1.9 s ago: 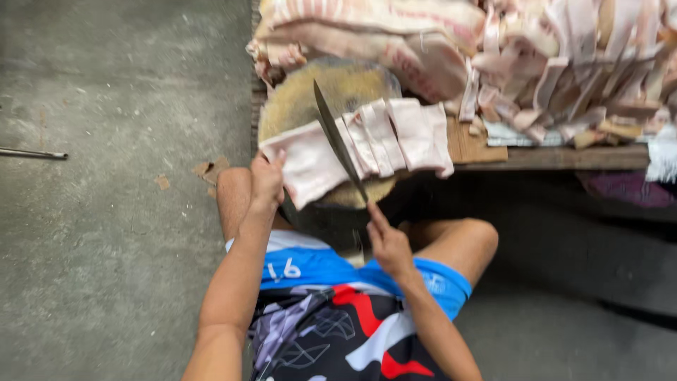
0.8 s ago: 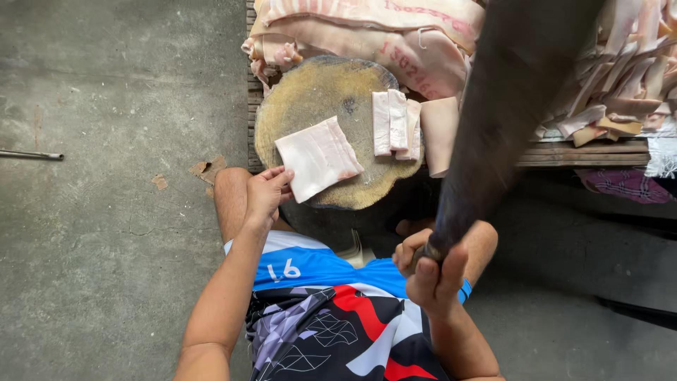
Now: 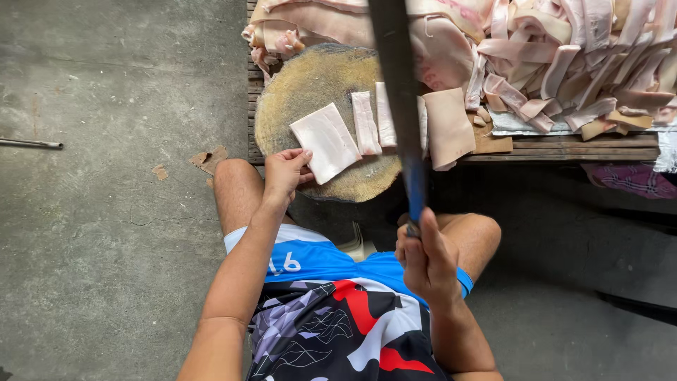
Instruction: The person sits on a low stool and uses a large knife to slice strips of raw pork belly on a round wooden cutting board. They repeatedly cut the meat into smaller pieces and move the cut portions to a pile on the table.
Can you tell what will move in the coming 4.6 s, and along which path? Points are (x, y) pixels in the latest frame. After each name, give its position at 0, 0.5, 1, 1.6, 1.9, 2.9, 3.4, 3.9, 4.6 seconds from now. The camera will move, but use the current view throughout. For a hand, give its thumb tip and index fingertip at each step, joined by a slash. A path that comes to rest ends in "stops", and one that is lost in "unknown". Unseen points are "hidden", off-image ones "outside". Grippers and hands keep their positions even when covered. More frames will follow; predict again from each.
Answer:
large knife: (402, 106) (345, 131) (324, 143) (491, 172) (513, 162) (415, 143) (410, 140) (389, 164) (404, 165)
pale pork belly piece cut into strips: (326, 143) (319, 155) (328, 150) (408, 125) (397, 133) (373, 129) (382, 107) (546, 39) hidden
left hand: (309, 150)/(311, 151) (307, 152)/(309, 155) (278, 153)/(281, 155) (380, 129)/(400, 119) (384, 163)/(438, 155) (355, 140)/(375, 129) (377, 128)/(383, 94) (552, 48)/(522, 28) (435, 120)/(442, 104)
right hand: (408, 243)/(428, 221) (371, 215)/(375, 187) (350, 227)/(353, 200) (464, 234)/(454, 235) (467, 227)/(458, 228) (408, 209)/(404, 216) (405, 210)/(401, 215) (394, 211)/(389, 218) (411, 201)/(398, 201)

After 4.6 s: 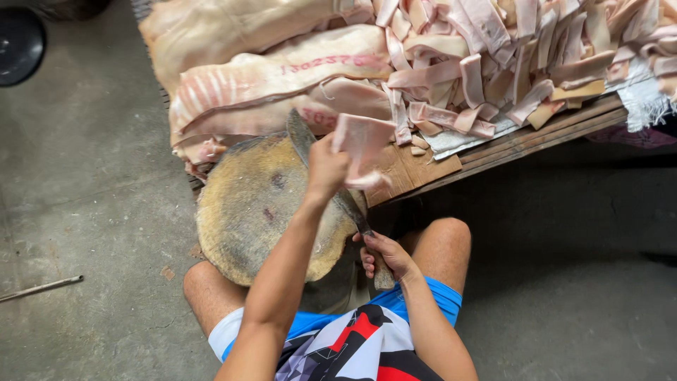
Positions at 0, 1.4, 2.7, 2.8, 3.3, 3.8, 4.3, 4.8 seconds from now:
large knife: (347, 203) (480, 153) (372, 144) (281, 201) (314, 180) (268, 194) (288, 202) (262, 208)
folded rectangular pork belly piece: (362, 148) (288, 224) (289, 212) (289, 213) (271, 219) (268, 217) (269, 224) (266, 226)
left hand: (349, 156)/(351, 137) (241, 225)/(244, 218) (247, 215)/(249, 208) (247, 216)/(248, 209) (251, 236)/(254, 231) (243, 245)/(244, 234) (245, 251)/(244, 240) (254, 253)/(253, 242)
right hand: (367, 236)/(357, 240) (370, 296)/(369, 282) (357, 291)/(349, 282) (335, 279)/(332, 257) (354, 244)/(352, 213) (333, 276)/(326, 247) (337, 271)/(330, 248) (325, 282)/(313, 256)

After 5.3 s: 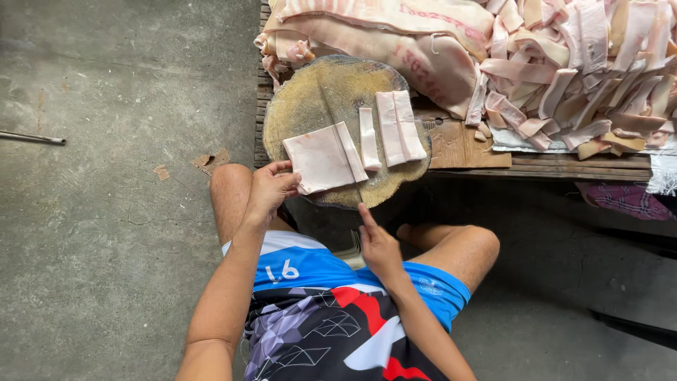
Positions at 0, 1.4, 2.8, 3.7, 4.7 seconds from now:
large knife: (341, 143) (353, 127) (469, 160) (458, 143) (483, 153)
folded rectangular pork belly piece: (323, 159) (347, 144) (382, 140) (378, 135) (572, 40)
left hand: (298, 175)/(295, 165) (295, 171)/(297, 169) (340, 144)/(407, 168) (353, 147)/(408, 163) (541, 46)/(525, 21)
right hand: (365, 230)/(370, 206) (365, 231)/(375, 209) (444, 223)/(459, 206) (433, 208)/(448, 192) (456, 202)/(470, 195)

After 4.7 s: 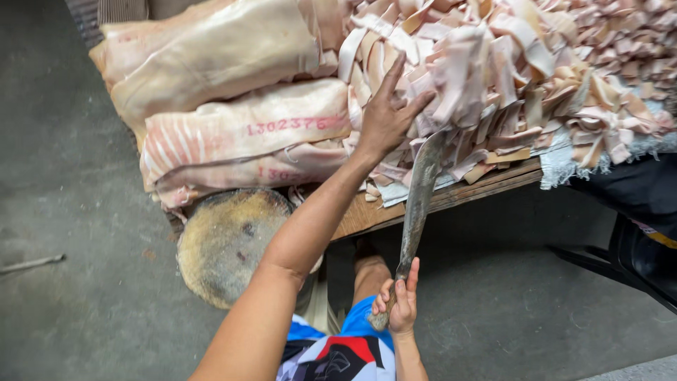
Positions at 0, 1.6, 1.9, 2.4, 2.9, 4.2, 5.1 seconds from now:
large knife: (417, 206) (422, 223) (380, 223) (302, 244) outside (284, 261) (302, 244)
long pork belly slab with red stamp: (249, 127) (137, 165) (255, 260) (291, 249) (288, 234) (286, 247) (271, 247)
left hand: (421, 108)/(396, 69) outside (193, 320)/(177, 301) (236, 285)/(221, 264) (226, 276)/(215, 256) (242, 267)/(233, 258) (233, 278)/(217, 259)
right hand: (402, 284)/(416, 261) (410, 300)/(423, 273) (392, 304)/(404, 275) (347, 314)/(345, 288) outside (344, 328)/(336, 313) (354, 311)/(351, 287)

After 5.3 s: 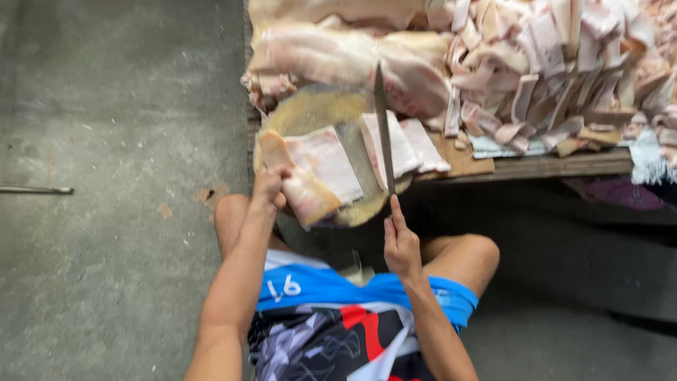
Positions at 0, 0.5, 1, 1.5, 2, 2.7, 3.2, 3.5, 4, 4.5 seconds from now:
large knife: (384, 132) (345, 132) (342, 157) (337, 147) (342, 137) (366, 147) stops
long pork belly slab with red stamp: (312, 175) (318, 170) (313, 175) (306, 171) (329, 195) (328, 183) stops
left hand: (288, 171)/(286, 157) (293, 172)/(290, 150) (292, 173)/(288, 149) (288, 164)/(284, 148) (313, 189)/(310, 173) (312, 181)/(300, 156) (311, 179)/(310, 163) (308, 178)/(308, 164) (311, 173)/(312, 162) (311, 171)/(313, 163)
right hand: (388, 222)/(397, 197) (374, 229)/(376, 201) (365, 235)/(365, 210) (365, 226)/(367, 199) (366, 215)/(372, 188) (370, 224)/(393, 195) (372, 227)/(396, 199) (371, 224)/(393, 195) stops

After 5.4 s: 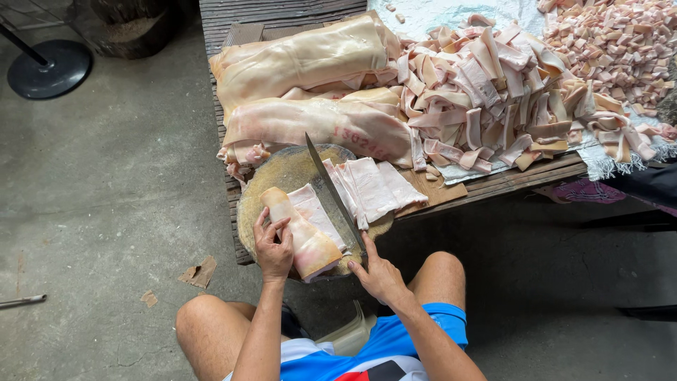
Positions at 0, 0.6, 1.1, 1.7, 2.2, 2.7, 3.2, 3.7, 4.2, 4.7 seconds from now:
large knife: (335, 190) (336, 191) (335, 192) (334, 190) (334, 189) (327, 193) (312, 187) (315, 213) (311, 202) (400, 136)
long pork belly slab with red stamp: (307, 231) (306, 229) (303, 230) (306, 228) (296, 228) (302, 238) (299, 237) (298, 240) (314, 260) (286, 243)
left hand: (288, 228)/(289, 220) (289, 227)/(290, 220) (287, 228)/(288, 221) (288, 217)/(259, 208) (266, 230)/(253, 208) (273, 232)/(258, 216) (259, 233)/(260, 221) (260, 229)/(259, 219) (300, 259)/(306, 244) (250, 237)/(247, 226)
right hand: (350, 264)/(367, 231) (351, 263)/(367, 230) (349, 262)/(365, 230) (355, 251)/(364, 226) (354, 250)/(362, 226) (361, 252)/(360, 225) (357, 268)/(353, 236) (353, 278)/(346, 256) (355, 271)/(350, 247) (393, 276)/(388, 270)

